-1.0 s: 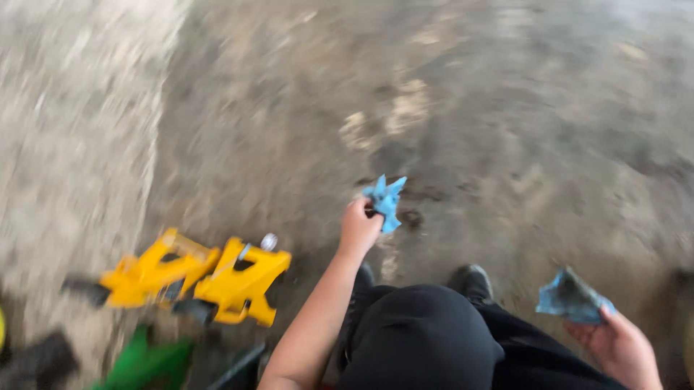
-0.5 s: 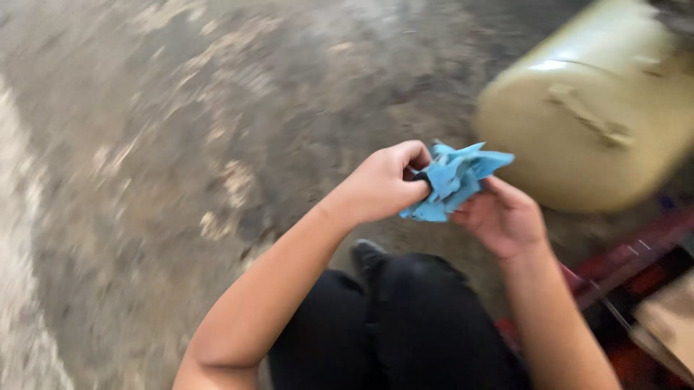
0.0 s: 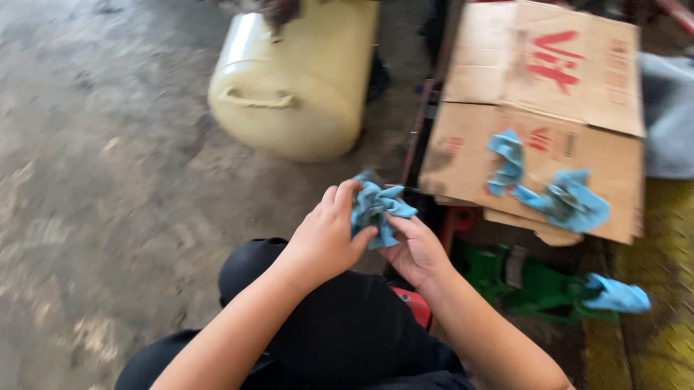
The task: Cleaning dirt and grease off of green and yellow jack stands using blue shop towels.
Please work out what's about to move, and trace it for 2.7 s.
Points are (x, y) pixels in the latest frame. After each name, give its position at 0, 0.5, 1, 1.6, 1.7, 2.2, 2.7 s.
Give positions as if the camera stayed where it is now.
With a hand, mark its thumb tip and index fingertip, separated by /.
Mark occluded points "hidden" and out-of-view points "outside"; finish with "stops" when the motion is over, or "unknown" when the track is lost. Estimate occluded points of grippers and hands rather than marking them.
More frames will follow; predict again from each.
crumpled blue shop towel: (381, 211) (547, 149) (536, 149) hidden hidden hidden hidden
grease-stained blue shop towel: (383, 217) (561, 152) (549, 155) hidden hidden hidden hidden
left hand: (365, 231)/(352, 191) (362, 227)/(358, 201) (345, 248)/(344, 230) (103, 376)/(97, 360) outside/(74, 388) outside/(29, 350) outside
right hand: (392, 213)/(384, 200) (565, 168)/(555, 164) (467, 230)/(464, 221) (316, 212)/(303, 207) (285, 224)/(272, 217) (221, 221)/(206, 211) outside

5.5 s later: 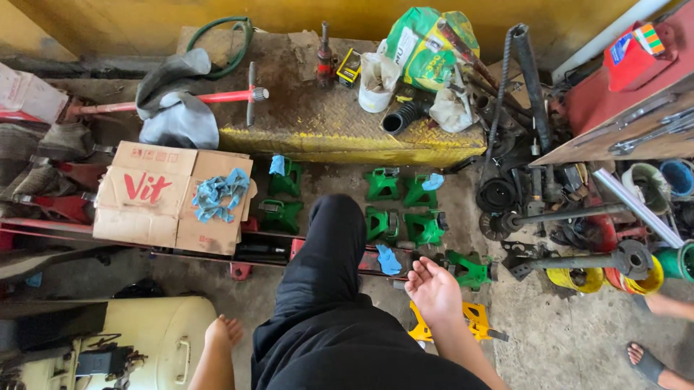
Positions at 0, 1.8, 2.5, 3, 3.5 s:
right hand: (430, 266)/(423, 261) (329, 250)/(334, 251) (317, 106)/(318, 104) (354, 94)/(349, 91) (343, 123)/(342, 115)

